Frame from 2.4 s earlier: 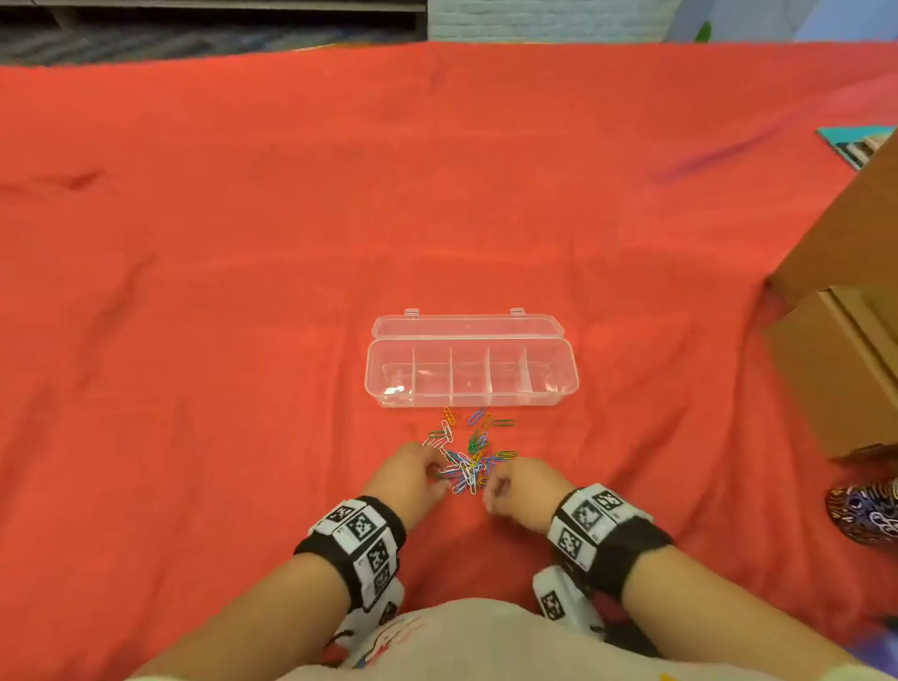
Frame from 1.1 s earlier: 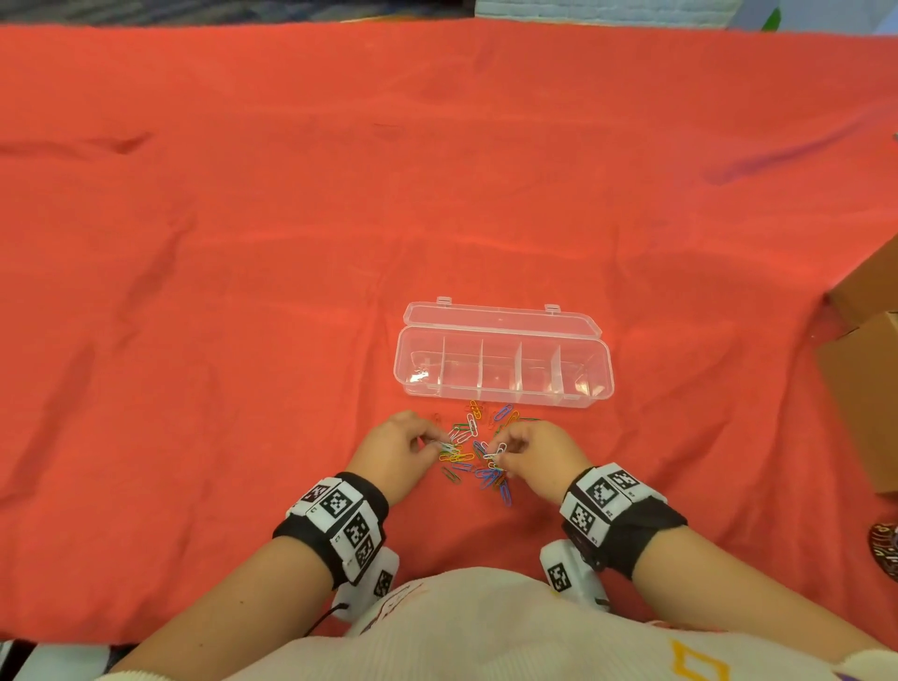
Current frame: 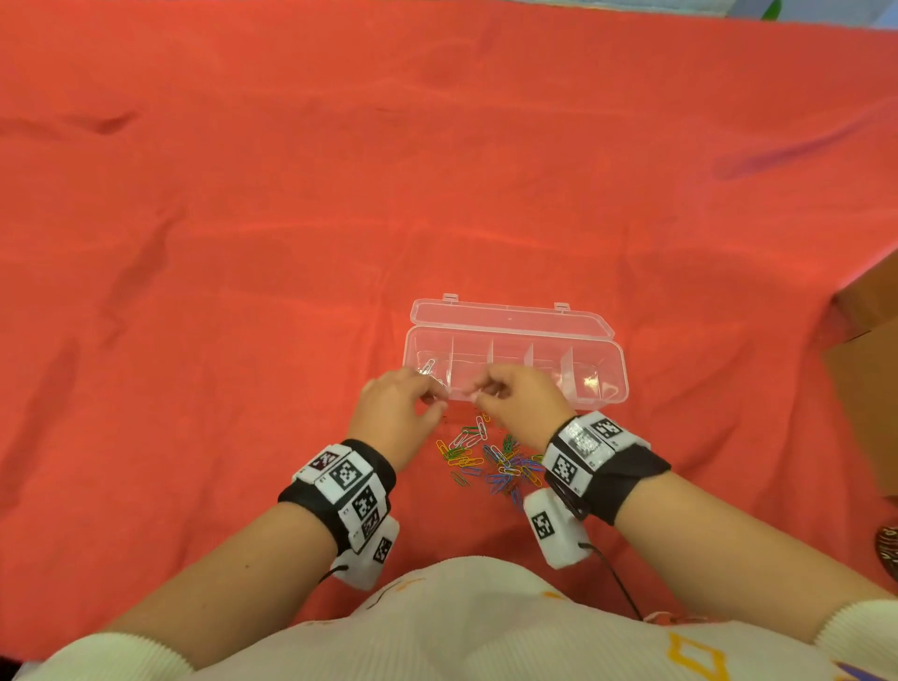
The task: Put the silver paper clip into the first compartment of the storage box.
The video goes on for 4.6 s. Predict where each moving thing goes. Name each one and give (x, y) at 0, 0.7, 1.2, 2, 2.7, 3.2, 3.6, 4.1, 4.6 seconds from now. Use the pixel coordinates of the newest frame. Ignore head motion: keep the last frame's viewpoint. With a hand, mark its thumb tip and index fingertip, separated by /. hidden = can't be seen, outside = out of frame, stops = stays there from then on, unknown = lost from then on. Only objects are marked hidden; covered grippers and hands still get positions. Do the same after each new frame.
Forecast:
silver paper clips: (464, 393) (429, 378) (429, 378) hidden hidden hidden hidden hidden hidden
silver paper clip: (481, 427) (485, 431) (483, 418) (453, 370) hidden hidden hidden hidden hidden
silver paper clip: (467, 440) (467, 440) (471, 452) (432, 374) hidden hidden hidden hidden hidden
silver paper clip: hidden hidden hidden (471, 451) (478, 450) (460, 418) (443, 387) (423, 370) hidden
silver paper clip: hidden hidden (502, 459) (502, 459) (505, 459) (524, 445) (482, 398) (444, 367) (439, 365)
left hand: (445, 402)/(448, 398) (462, 444)/(464, 443) (455, 464)/(459, 459) (424, 363)/(428, 361) (481, 449)/(475, 440) (477, 460)/(479, 459) (441, 392)/(448, 382) (422, 370)/(424, 362) (453, 470)/(446, 447)
right hand: (475, 393)/(463, 394) (492, 432)/(495, 440) (490, 421)/(492, 423) (469, 372)/(454, 365) (499, 469)/(515, 467) (533, 451)/(528, 450) (494, 398)/(484, 395) (464, 368)/(451, 364) (530, 474)/(524, 467)

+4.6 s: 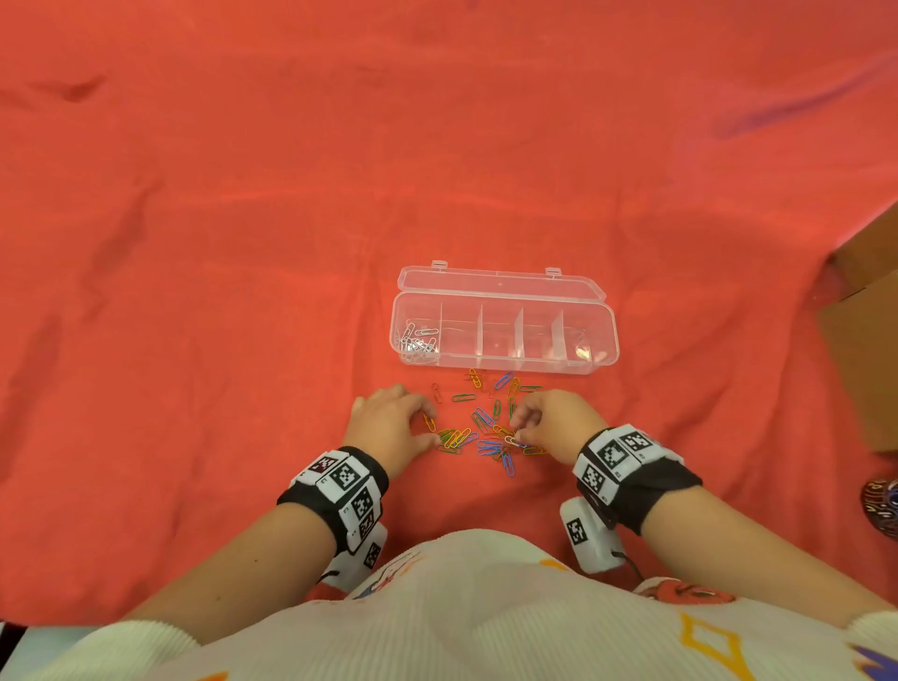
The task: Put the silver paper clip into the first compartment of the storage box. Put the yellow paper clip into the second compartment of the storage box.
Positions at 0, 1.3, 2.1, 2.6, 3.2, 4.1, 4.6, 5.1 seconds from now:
silver paper clip: (514, 441) (444, 349) hidden hidden hidden hidden hidden hidden
yellow paper clip: (429, 423) (429, 423) (429, 423) (430, 420) (431, 423) (466, 330) stops
yellow paper clip: hidden (459, 441) (459, 441) (471, 440) (473, 408) (479, 343) (462, 345) (446, 347)
left hand: (443, 435)/(436, 413) (429, 444)/(428, 431) (418, 446)/(425, 432) (424, 421)/(426, 417) (420, 416)/(430, 410) (469, 325)/(460, 320) (460, 365)/(459, 356) (434, 463)/(423, 453)
right hand: (520, 437)/(514, 431) (456, 350)/(443, 341) (466, 430)/(458, 424) (480, 444)/(477, 441) (481, 407)/(476, 409) (482, 338)/(473, 334) (486, 364)/(475, 366) (494, 402)/(485, 397)

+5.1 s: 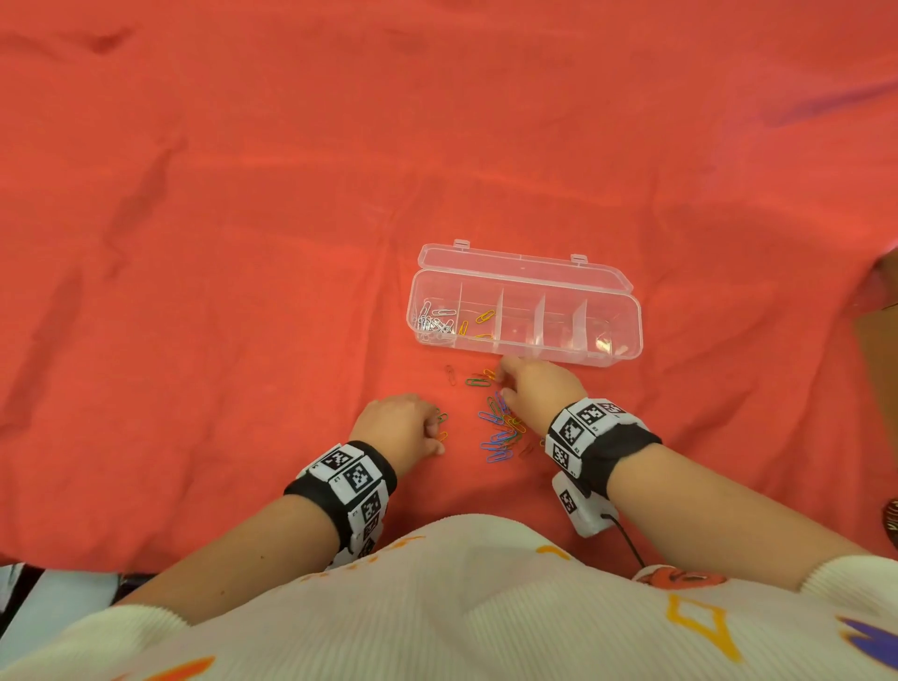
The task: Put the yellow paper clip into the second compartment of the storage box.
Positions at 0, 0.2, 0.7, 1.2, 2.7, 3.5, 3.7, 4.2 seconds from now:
yellow paper clip: (441, 437) (443, 440) (461, 392) (482, 339) hidden hidden hidden hidden
yellow paper clip: (492, 376) (502, 390) (499, 365) (496, 338) hidden hidden hidden hidden
yellow paper clip: hidden hidden hidden hidden hidden (510, 415) (502, 400) (476, 314)
left hand: (444, 446)/(433, 434) (439, 448)/(436, 445) (445, 439)/(455, 431) (467, 344)/(479, 337) (532, 431)/(529, 415) (507, 419)/(513, 410) (500, 404)/(507, 399) (475, 312)/(476, 306)
right hand: (508, 388)/(500, 383) (516, 398)/(512, 399) (516, 407)/(519, 407) (512, 339)/(497, 333) (553, 446)/(561, 418) (588, 417)/(569, 414) (549, 439)/(558, 417) (556, 453)/(555, 422)

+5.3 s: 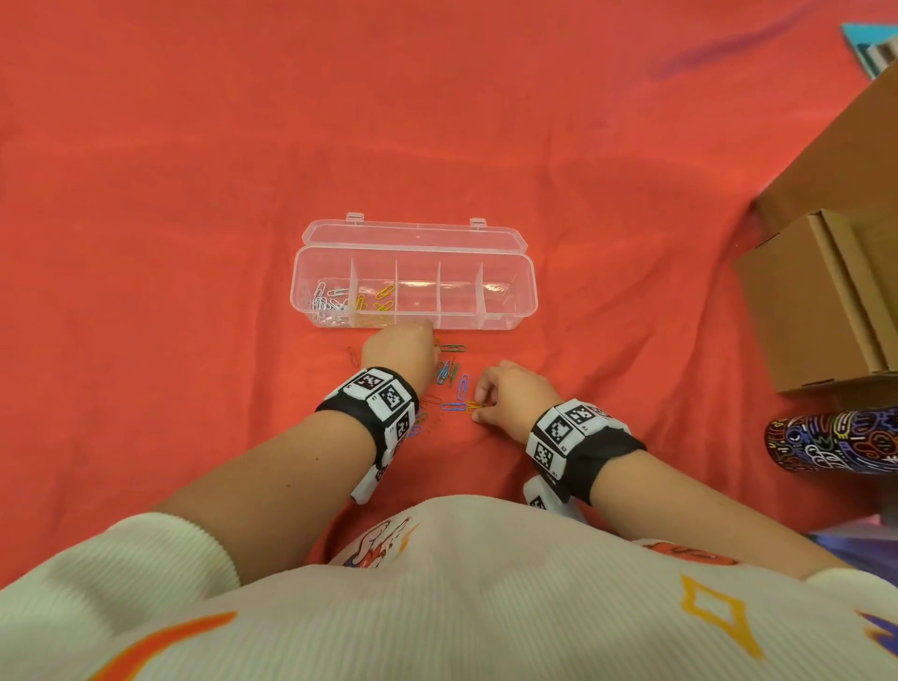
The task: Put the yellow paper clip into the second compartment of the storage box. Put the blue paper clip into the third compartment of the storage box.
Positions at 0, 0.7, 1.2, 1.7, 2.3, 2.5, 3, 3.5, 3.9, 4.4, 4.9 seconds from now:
yellow paper clip: (474, 406) (467, 391) (398, 298) (378, 291) hidden hidden hidden hidden hidden hidden hidden
yellow paper clip: (436, 344) (417, 363) (381, 290) (368, 298) hidden hidden hidden hidden hidden hidden hidden
blue paper clips: hidden hidden hidden hidden hidden hidden (424, 440) (441, 439) (450, 439) (450, 427) (451, 414)
left hand: (436, 340)/(425, 337) (409, 365)/(411, 363) (373, 291)/(373, 288) (356, 299)/(368, 289) (349, 412)/(351, 398) (380, 412)/(393, 391) (389, 416)/(384, 410) (393, 430)/(388, 420) (387, 424)/(387, 422) (383, 425)/(387, 419) (380, 427)/(386, 421)
right hand: (473, 416)/(475, 404) (475, 398)/(471, 392) (401, 294)/(403, 299) (391, 287)/(381, 283) (402, 437)/(400, 413) (411, 448)/(412, 428) (426, 442)/(430, 422) (447, 441)/(444, 433) (460, 429)/(469, 420) (447, 436)/(454, 428) (444, 427)/(457, 419)

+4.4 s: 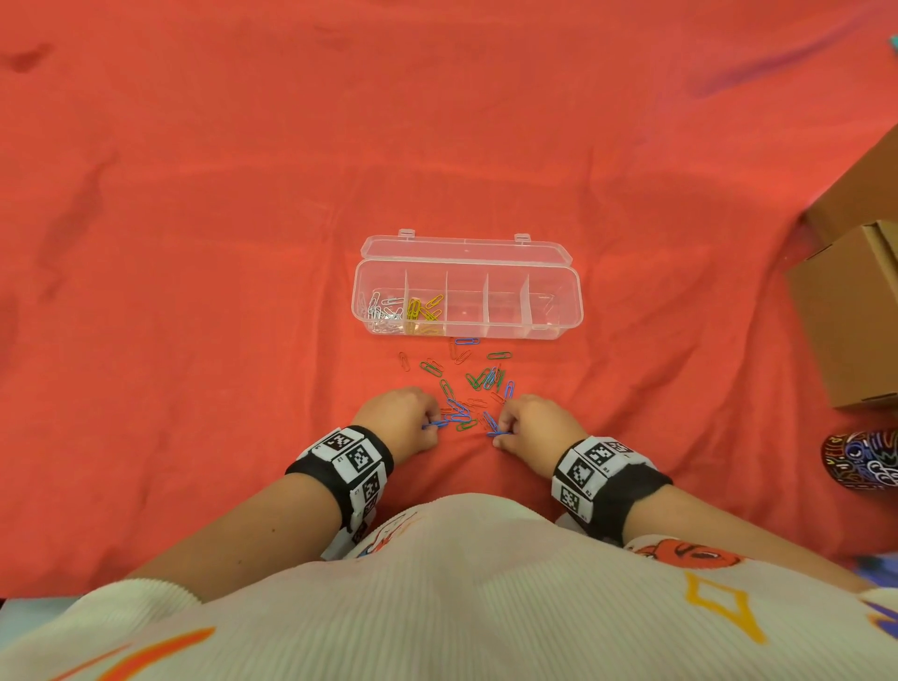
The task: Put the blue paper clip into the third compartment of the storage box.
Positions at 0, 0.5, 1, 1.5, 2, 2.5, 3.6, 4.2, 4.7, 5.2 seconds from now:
blue paper clips: (439, 423) (440, 421) (446, 416) (460, 300) stops
blue paper clips: (497, 431) (498, 418) (498, 414) (483, 308) (477, 303) stops
blue paper clips: (509, 390) (509, 390) (509, 390) (509, 390) (509, 390) (509, 390) (509, 397) (510, 401) (515, 408) (514, 408)
left hand: (433, 426)/(436, 422) (430, 429)/(435, 423) (431, 419)/(439, 415) (452, 299)/(454, 297) (447, 306)/(458, 300) (448, 421)/(453, 416) (436, 410)/(435, 410) (436, 425)/(453, 401) (448, 421)/(442, 413) (433, 415)/(434, 412)
right hand: (493, 440)/(500, 432) (491, 430)/(504, 423) (508, 423)/(507, 422) (490, 322)/(499, 325) (491, 298)/(486, 308) (535, 425)/(532, 416) (517, 403)/(517, 392) (520, 403)/(519, 395) (522, 415)/(524, 403) (519, 412)/(520, 411)

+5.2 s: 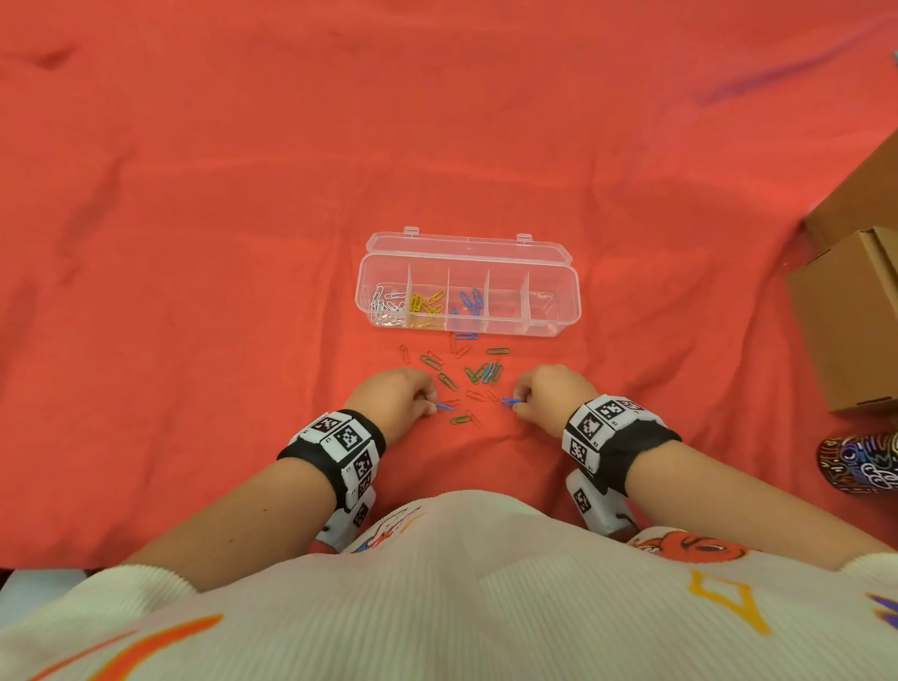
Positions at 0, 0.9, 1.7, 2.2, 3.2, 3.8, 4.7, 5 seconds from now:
blue paper clips: (443, 407) (466, 294) hidden hidden hidden hidden hidden hidden
blue paper clips: (511, 402) (480, 296) hidden hidden hidden hidden hidden hidden
blue paper clip: (467, 336) (467, 336) (470, 336) (459, 366) (458, 374) (464, 338) (453, 308) hidden
blue paper clip: (490, 372) (490, 372) (488, 371) (497, 389) (495, 391) (492, 321) (472, 306) hidden
left hand: (431, 406)/(432, 403) (454, 294)/(454, 296) (458, 357)/(471, 336) (452, 367)/(450, 361) (454, 375)/(451, 368) (463, 342)/(465, 338) (442, 311)/(448, 306) (422, 358)/(432, 354)
right hand: (516, 405)/(517, 405) (490, 305)/(493, 307) (500, 372)/(485, 364) (507, 393)/(507, 384) (504, 399)/(504, 392) (500, 320)/(486, 307) (493, 307)/(477, 304) (497, 362)/(481, 359)

